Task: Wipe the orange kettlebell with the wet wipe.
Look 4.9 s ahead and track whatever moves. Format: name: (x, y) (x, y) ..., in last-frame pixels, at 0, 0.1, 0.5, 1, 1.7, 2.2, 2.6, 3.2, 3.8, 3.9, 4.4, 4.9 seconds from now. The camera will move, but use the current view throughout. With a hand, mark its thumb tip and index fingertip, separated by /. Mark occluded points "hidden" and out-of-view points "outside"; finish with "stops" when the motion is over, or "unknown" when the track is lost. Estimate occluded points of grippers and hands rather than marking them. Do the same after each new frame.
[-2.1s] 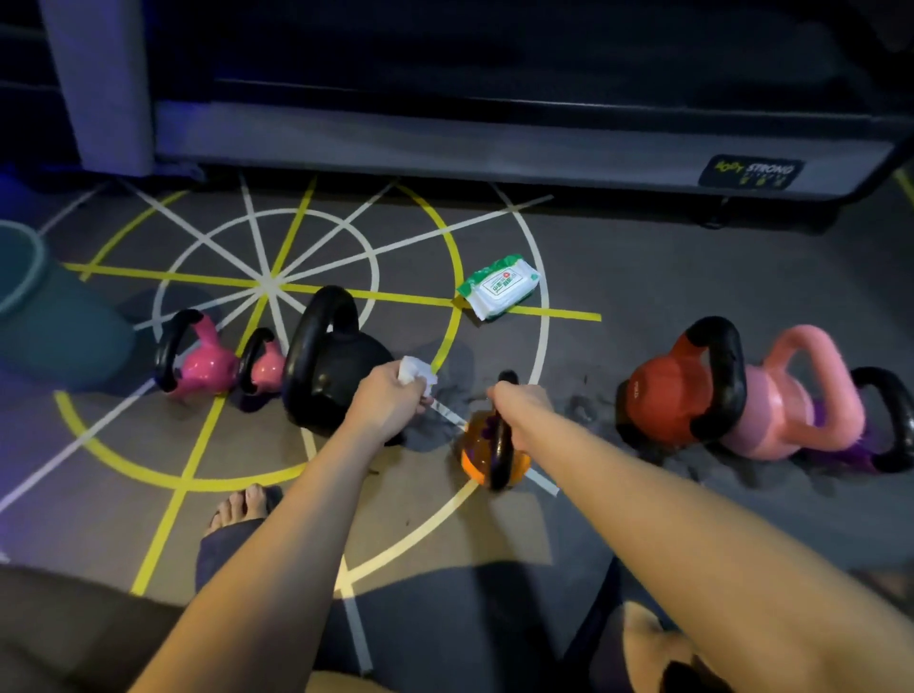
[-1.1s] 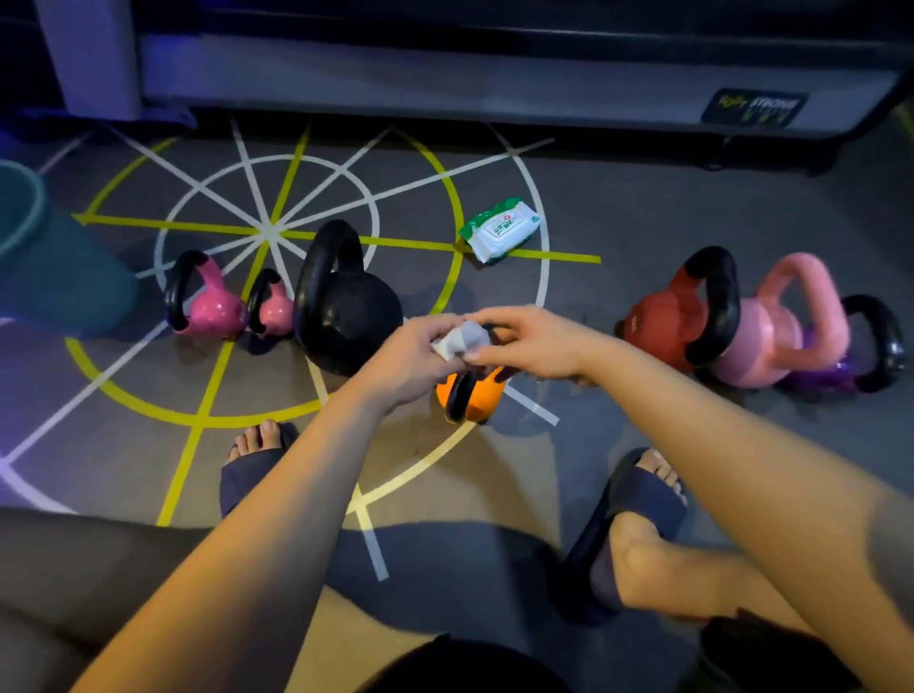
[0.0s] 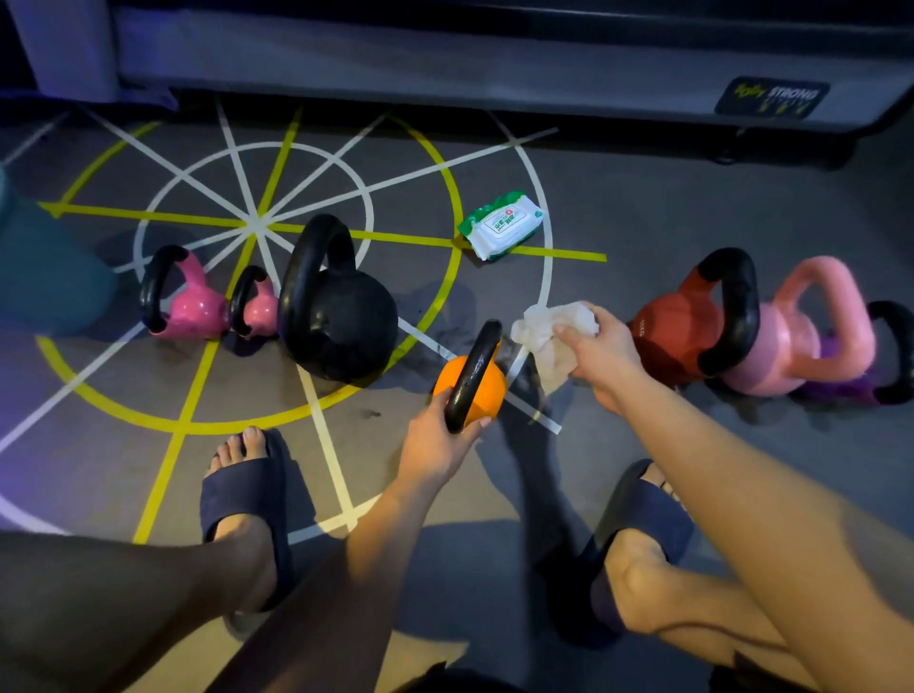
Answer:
orange kettlebell with black handle: (470, 383) (469, 385) (466, 387) (464, 391) (464, 390) (459, 389) (459, 391) (454, 395) (456, 393) (451, 396) (446, 395) (430, 405)
white wet wipe: (550, 337) (548, 337) (545, 333) (517, 368) (511, 373) (499, 336) (490, 349) (477, 361) (501, 361) (470, 358) (471, 372) (432, 377)
left hand: (489, 420)/(456, 399) (477, 414)/(461, 407) (438, 405)/(443, 385) (439, 403)/(418, 381) (427, 403)/(419, 389) (425, 390)/(411, 371) (417, 391)/(408, 372) (417, 394)/(413, 377) (417, 395)/(416, 382) (417, 396)/(414, 379) (394, 397)/(395, 372) (390, 407)/(394, 378)
right hand: (556, 327)/(569, 312) (556, 335)/(554, 326) (561, 343)/(543, 336) (520, 374)/(500, 362) (512, 364)/(496, 363) (523, 377)/(503, 333) (506, 386)/(501, 330) (501, 404)/(486, 340) (502, 393)/(488, 344) (493, 408)/(461, 349) (476, 396)/(482, 326) (450, 430)/(425, 356)

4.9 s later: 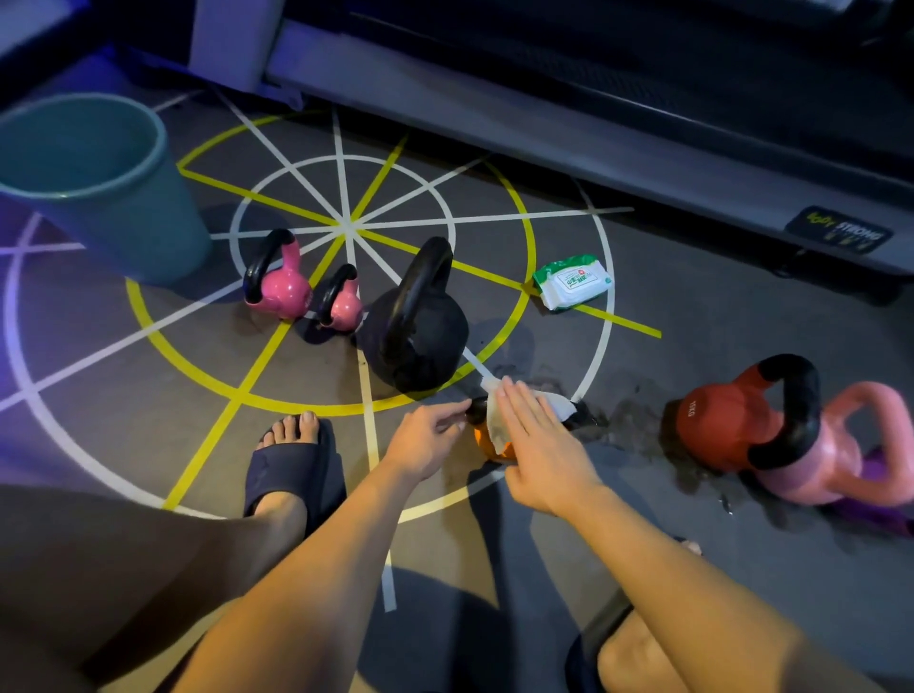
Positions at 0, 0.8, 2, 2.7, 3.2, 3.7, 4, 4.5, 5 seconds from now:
orange kettlebell with black handle: (488, 433) (548, 436) (528, 430) (536, 428) (536, 425) (532, 422) (525, 425) (535, 419) (548, 424)
white wet wipe: (508, 407) (529, 398) (519, 402) (488, 405) (486, 400) (492, 396) (482, 403) (493, 393) (511, 395)
left hand: (458, 425)/(465, 399) (554, 420)/(570, 380) (491, 427)/(521, 380) (530, 449)/(506, 392) (534, 432)/(506, 374) (532, 446)/(497, 386) (504, 428)/(480, 384) (516, 421)/(493, 380) (514, 419)/(515, 403)
right hand: (513, 461)/(507, 386) (598, 446)/(600, 411) (578, 420)/(571, 408) (582, 416)/(571, 402) (580, 416)/(567, 400) (584, 412)/(569, 398) (584, 416)/(569, 403) (592, 409)/(577, 393) (611, 427)/(600, 410)

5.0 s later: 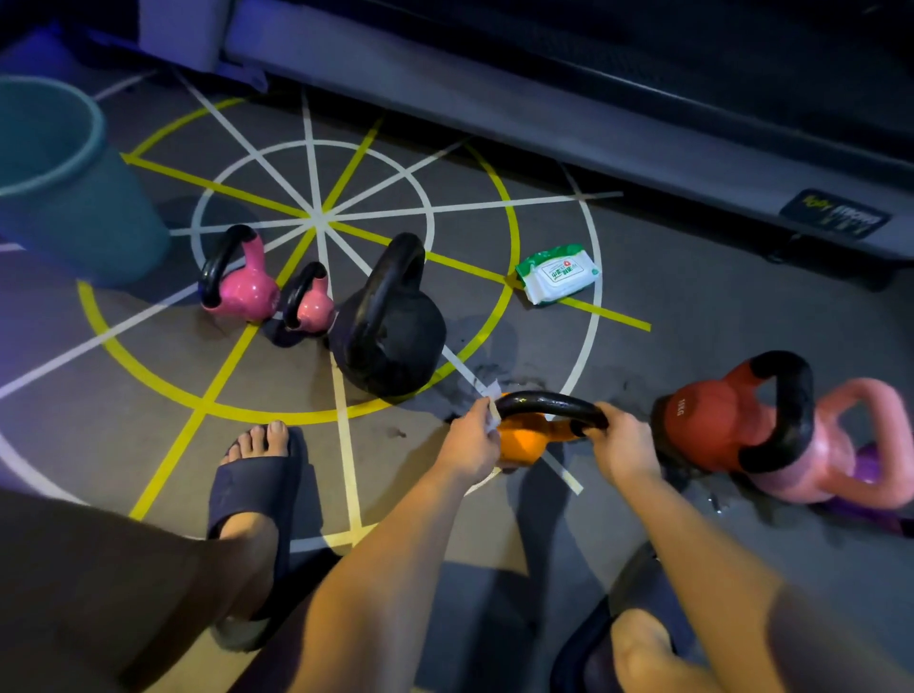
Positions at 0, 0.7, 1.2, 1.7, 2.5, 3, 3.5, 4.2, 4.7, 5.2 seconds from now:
orange kettlebell with black handle: (530, 430) (510, 423) (497, 432) (504, 435) (489, 438) (488, 439) (505, 453) (501, 438) stops
white wet wipe: (490, 402) (472, 398) (456, 423) (466, 405) (516, 415) (518, 404) (517, 416) (543, 429) (553, 421) (556, 441)
left hand: (493, 427)/(494, 409) (472, 436)/(465, 384) (457, 445)/(453, 409) (465, 425)/(477, 385) (518, 460)/(549, 406) (530, 471)/(549, 403) (493, 402)/(495, 344) (487, 418)/(484, 395) (488, 421)/(487, 402) (488, 424)/(492, 408)
right hand: (596, 432)/(584, 415) (585, 418)/(567, 404) (569, 425)/(558, 412) (574, 426)/(561, 411) (629, 456)/(655, 411) (616, 417)/(616, 374) (530, 426)/(537, 391) (551, 445)/(571, 404) (541, 440)/(565, 403) (557, 444)/(548, 435)

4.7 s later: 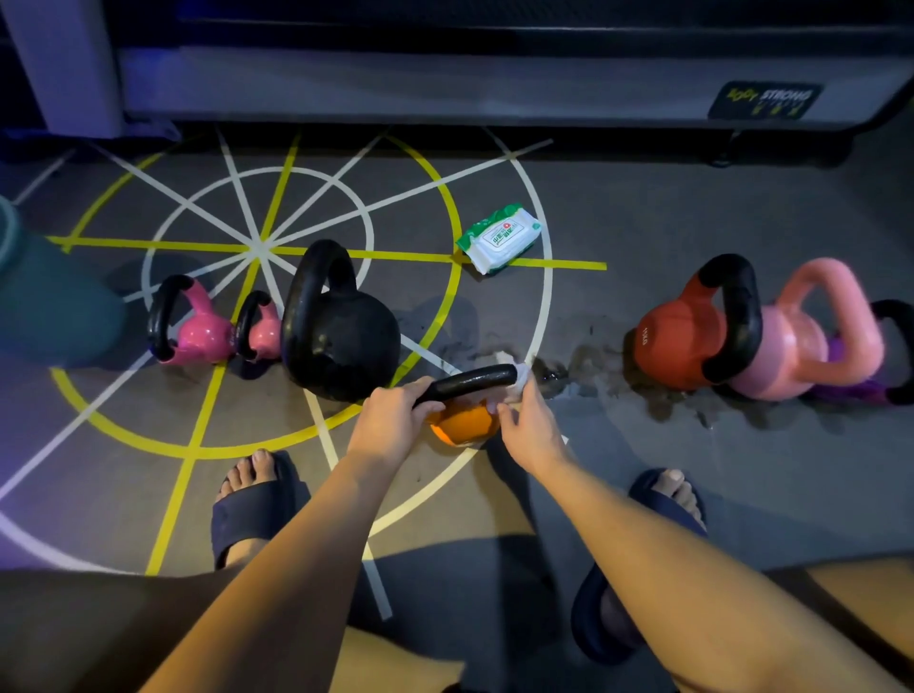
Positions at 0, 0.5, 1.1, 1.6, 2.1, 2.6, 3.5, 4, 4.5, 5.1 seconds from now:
white wet wipe: (510, 383) (520, 400) (557, 405) (494, 354) (505, 415) (499, 407) (481, 452) (480, 445) (482, 456) (477, 444)
left hand: (440, 398)/(438, 381) (441, 402)/(444, 386) (433, 411)/(444, 379) (427, 395)/(439, 360) (418, 361)/(435, 328) (432, 381)/(458, 342) (439, 426)/(478, 386) (437, 433)/(483, 402) stops
right hand: (502, 403)/(518, 363) (521, 403)/(512, 397) (579, 402)/(560, 399) (521, 362)/(507, 372) (519, 419)/(509, 419) (504, 397)/(496, 414) (483, 464)/(458, 444) (505, 478)/(463, 443) (497, 466)/(465, 451) (503, 473)/(472, 440)

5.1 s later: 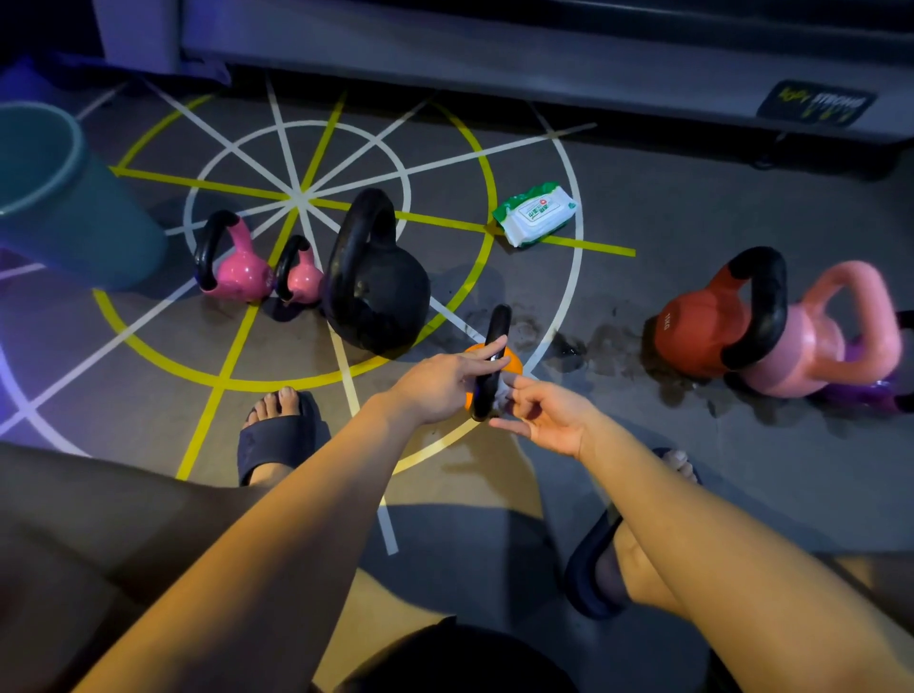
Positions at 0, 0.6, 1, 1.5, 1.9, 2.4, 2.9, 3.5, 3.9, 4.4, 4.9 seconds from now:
white wet wipe: (503, 394) (497, 413) (504, 389) (500, 405) (506, 381) (501, 396) (503, 367) (505, 340) (501, 384) (503, 396) (486, 360)
left hand: (460, 382)/(510, 361) (454, 385)/(513, 360) (465, 382)/(510, 360) (469, 388)/(511, 359) (468, 378)/(503, 360) (465, 385)/(509, 362) (473, 371)/(506, 348) (483, 365)/(468, 332) (490, 364)/(470, 343) (496, 373)/(490, 357) (494, 375)/(470, 342)
right hand: (524, 424)/(499, 389) (507, 423)/(473, 403) (514, 421)/(490, 374) (504, 424)/(479, 389) (524, 400)/(499, 371) (521, 374)/(482, 383) (541, 345)/(497, 352) (548, 322)/(509, 332) (528, 367)/(490, 379) (508, 396)/(492, 398) (541, 343)/(507, 353)

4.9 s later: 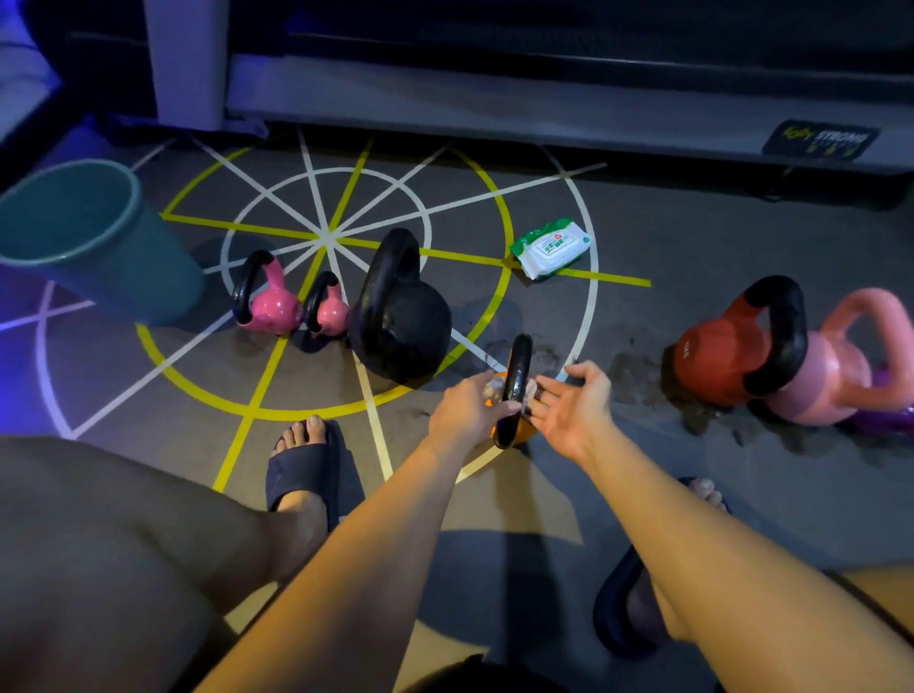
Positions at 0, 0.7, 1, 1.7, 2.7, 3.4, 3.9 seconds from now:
orange kettlebell with black handle: (513, 400) (512, 402) (512, 402) (512, 400) (516, 393) (494, 394) (491, 395)
white wet wipe: (508, 387) (502, 374) (504, 368) (507, 350) (517, 347) (522, 397) (497, 410)
left hand: (516, 402)/(493, 371) (518, 403)/(477, 362) (519, 404)/(479, 359) (519, 403)/(472, 373) (502, 411)/(500, 380) (454, 373)/(487, 339) (456, 380)/(485, 340)
right hand: (562, 371)/(529, 381) (551, 365)/(527, 373) (549, 360)/(522, 368) (558, 337)/(528, 344) (544, 350)/(536, 348) (538, 400)/(532, 392) (543, 449)/(526, 409)

